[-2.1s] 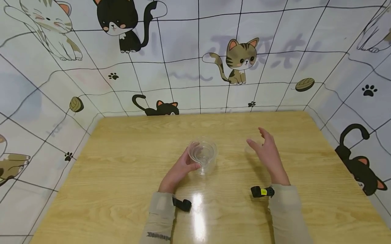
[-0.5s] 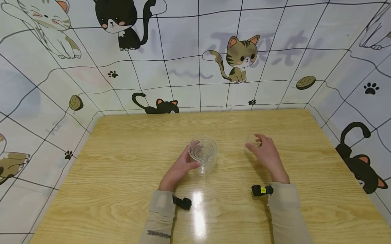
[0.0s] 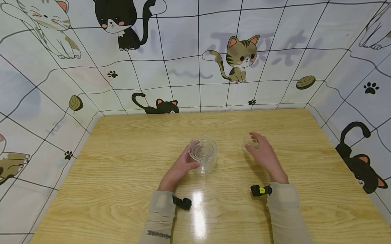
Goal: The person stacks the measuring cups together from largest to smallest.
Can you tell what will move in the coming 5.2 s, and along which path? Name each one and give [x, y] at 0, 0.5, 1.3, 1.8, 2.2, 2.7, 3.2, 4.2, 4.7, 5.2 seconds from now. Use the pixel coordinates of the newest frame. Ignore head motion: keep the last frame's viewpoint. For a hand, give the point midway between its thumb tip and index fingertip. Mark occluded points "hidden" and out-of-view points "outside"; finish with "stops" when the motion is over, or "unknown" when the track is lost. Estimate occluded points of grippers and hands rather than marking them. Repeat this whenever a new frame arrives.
small clear plastic measuring cup: [250, 144] [247, 146] [248, 146] [247, 146] [248, 145] [247, 145] [246, 143] [245, 139] [244, 135] [243, 132]
right hand: [250, 138] [246, 140] [248, 140] [249, 140] [250, 138] [250, 140] [250, 140] [251, 136] [250, 132] [248, 131]

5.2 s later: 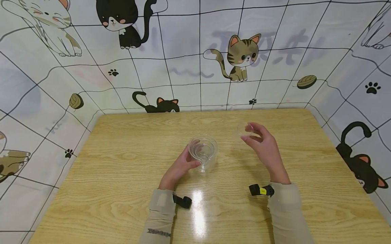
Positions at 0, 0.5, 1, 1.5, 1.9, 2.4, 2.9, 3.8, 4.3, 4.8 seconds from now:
small clear plastic measuring cup: [244, 131] [243, 130] [238, 130] [232, 131] [226, 134] [220, 138] [215, 141] [211, 145] stops
right hand: [249, 130] [247, 129] [243, 130] [236, 132] [230, 134] [224, 137] [219, 140] [216, 143] [215, 144] [213, 145]

